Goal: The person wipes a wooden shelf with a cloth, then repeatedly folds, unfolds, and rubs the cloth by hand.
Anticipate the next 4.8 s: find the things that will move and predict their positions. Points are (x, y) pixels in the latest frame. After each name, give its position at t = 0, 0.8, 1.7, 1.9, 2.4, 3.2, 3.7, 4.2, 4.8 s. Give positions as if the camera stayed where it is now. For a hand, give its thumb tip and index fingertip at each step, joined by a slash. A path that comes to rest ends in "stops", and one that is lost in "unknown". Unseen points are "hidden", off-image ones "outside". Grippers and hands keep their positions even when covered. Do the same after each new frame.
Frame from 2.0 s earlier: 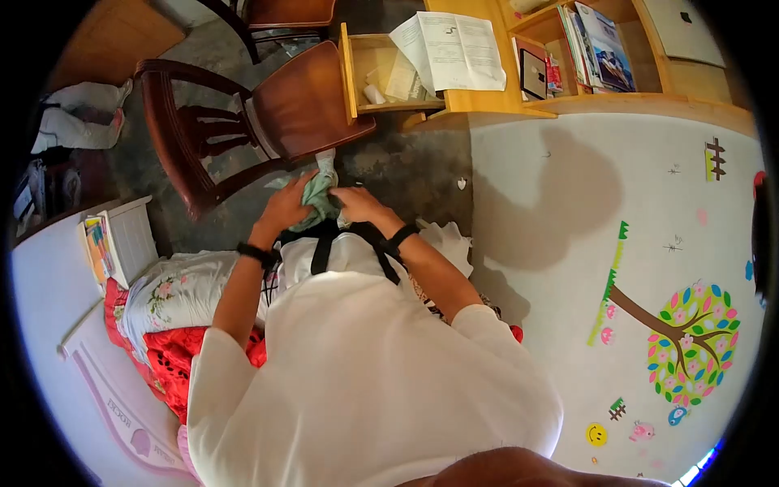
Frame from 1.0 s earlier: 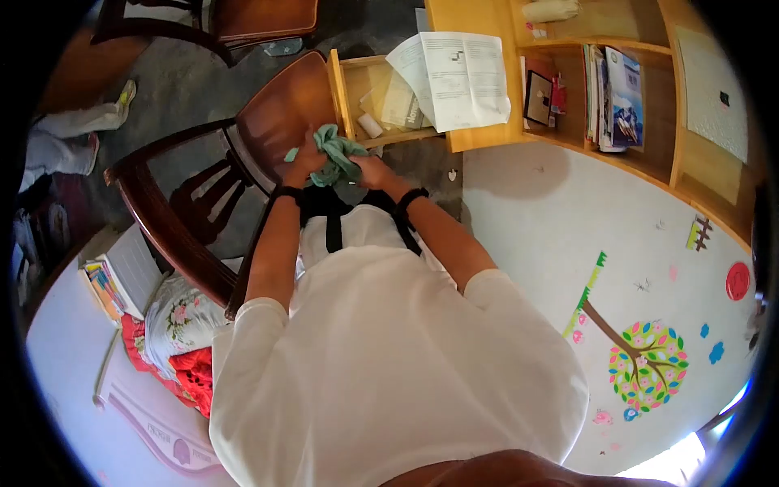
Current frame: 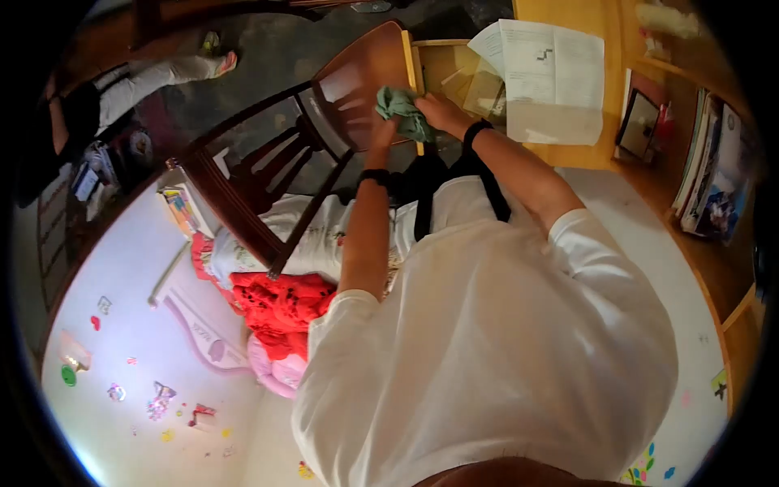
green cloth: (403, 113) (411, 108) (418, 77) (435, 107) (409, 102) (457, 135) (589, 228) (680, 352) (689, 268)
left hand: (399, 113)/(393, 102) (406, 111)/(396, 92) (413, 92)/(409, 58) (429, 122)/(437, 92) (396, 113)/(391, 88) (454, 159)/(442, 108) (592, 264)/(624, 248) (661, 360)/(680, 384) (655, 273)/(671, 256)
right hand: (422, 112)/(419, 110) (426, 107)/(412, 96) (441, 89)/(435, 80) (459, 126)/(457, 124) (435, 90)/(428, 77) (471, 145)/(466, 125) (570, 204)/(577, 186) (673, 350)/(689, 323) (676, 274)/(696, 278)

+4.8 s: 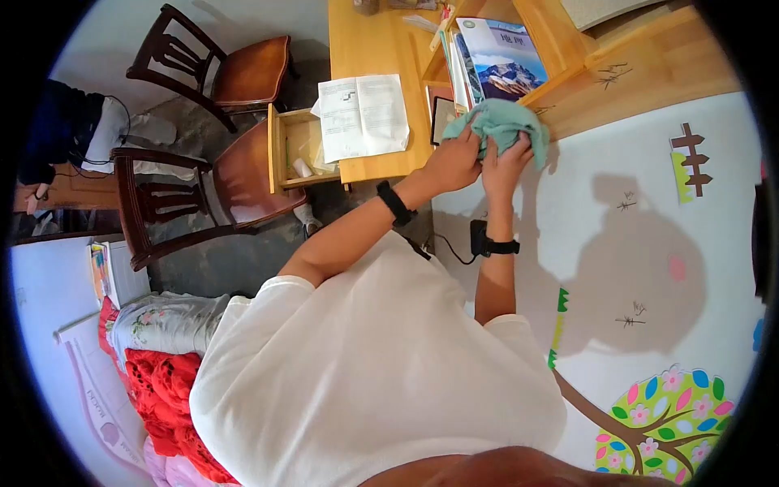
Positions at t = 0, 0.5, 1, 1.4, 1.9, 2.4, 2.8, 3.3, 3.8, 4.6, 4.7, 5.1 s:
green cloth: (500, 125) (555, 90) (501, 116) (514, 101) (544, 87) (493, 142) (419, 180) (375, 195) (356, 178) (404, 175) stops
left hand: (476, 166)/(475, 136) (545, 156)/(533, 91) (502, 167)/(510, 133) (513, 157)/(521, 123) (532, 144)/(536, 112) (469, 166)/(475, 127) (402, 202)/(407, 179) (358, 214)/(365, 202) (338, 214)/(348, 194) (409, 200)/(403, 192) (409, 204)/(402, 193) (391, 205)/(400, 188)
right hand: (488, 139)/(519, 128) (559, 92)/(578, 81) (496, 128)/(517, 121) (492, 114)/(524, 107) (528, 96)/(548, 94) (486, 153)/(480, 160) (412, 185)/(415, 187) (373, 200)/(385, 207) (365, 185)/(372, 185) (418, 188)/(424, 190) (418, 189)/(423, 189) (420, 188)/(425, 183)

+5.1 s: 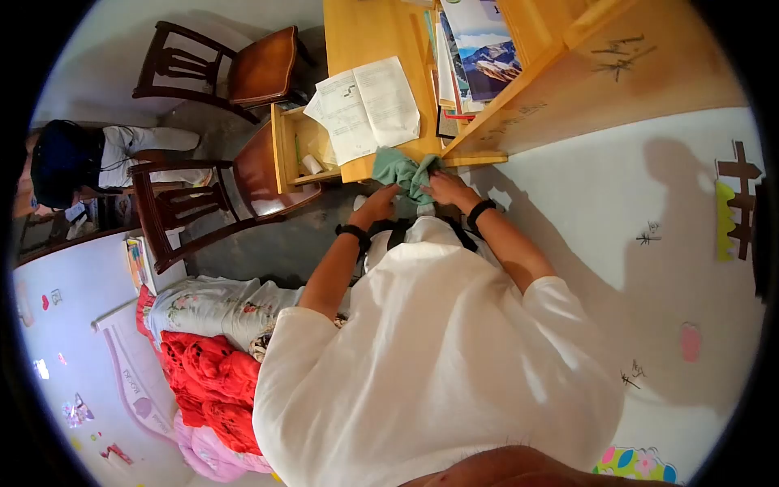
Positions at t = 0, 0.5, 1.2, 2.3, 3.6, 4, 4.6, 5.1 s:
green cloth: (404, 172) (391, 177) (396, 180) (504, 149) (481, 155) (445, 183) (425, 182) (434, 179)
left hand: (391, 206)/(400, 188) (370, 207)/(384, 194) (367, 191)/(370, 184) (501, 187)/(508, 165) (464, 172)/(473, 152) (449, 213)/(452, 186) (378, 200)/(380, 182) (387, 187)/(397, 167)
right hand: (421, 188)/(430, 181) (403, 193)/(413, 186) (412, 200)/(428, 208) (524, 140)/(518, 142) (493, 148)/(500, 145) (458, 192)/(447, 175) (463, 188)/(470, 183) (461, 189)/(471, 169)

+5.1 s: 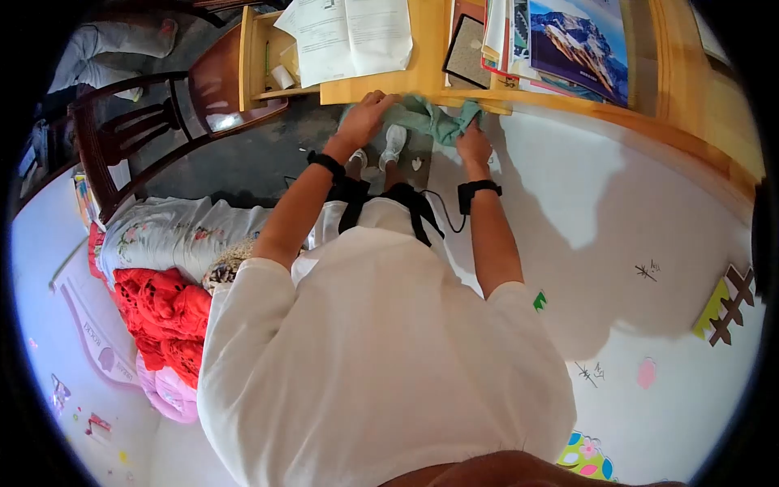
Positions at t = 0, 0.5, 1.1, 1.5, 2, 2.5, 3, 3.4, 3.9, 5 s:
green cloth: (432, 119) (369, 109) (489, 119) (469, 122) (579, 143) (590, 148) (633, 165) (557, 136) (610, 155) (560, 125)
left hand: (377, 121)/(396, 101) (370, 115)/(371, 101) (276, 418)/(296, 399) (272, 440)/(283, 421) (264, 449)/(271, 427) (515, 189)/(515, 176) (582, 204)/(611, 170) (497, 154)/(531, 133) (589, 150)/(600, 105) (563, 155)/(539, 97)
right hand: (457, 134)/(472, 115) (375, 147)/(374, 119) (488, 131)/(505, 115) (494, 132)/(501, 111) (585, 153)/(620, 157) (563, 133)/(608, 134) (605, 163)/(625, 147) (550, 135)/(567, 121) (612, 155)/(625, 135) (575, 133)/(544, 99)

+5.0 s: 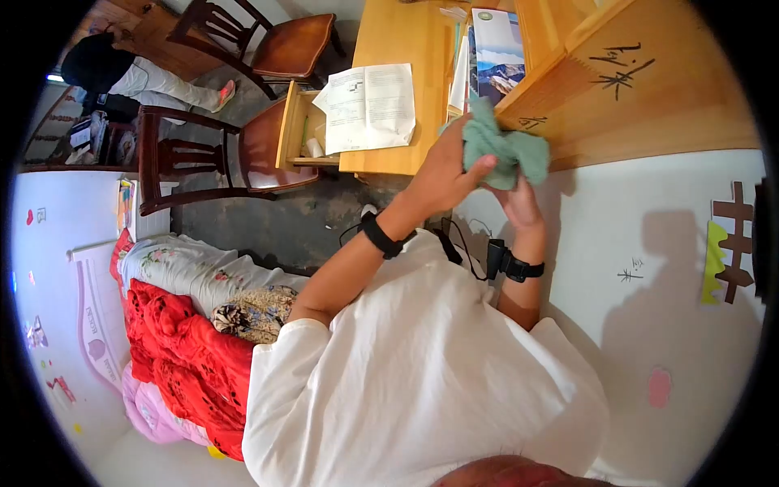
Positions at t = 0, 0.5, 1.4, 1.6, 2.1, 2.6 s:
green cloth: (504, 149) (528, 153) (416, 196) (363, 200) (261, 219) (262, 175)
left hand: (493, 157)/(471, 121) (508, 165)/(495, 105) (397, 217)/(405, 188) (347, 214)/(352, 188) (253, 239)/(257, 226) (249, 196)/(249, 183)
right hand: (527, 159)/(500, 140) (538, 170)/(522, 145) (425, 203)/(426, 199) (364, 204)/(376, 208) (258, 216)/(266, 218) (272, 156)/(274, 144)

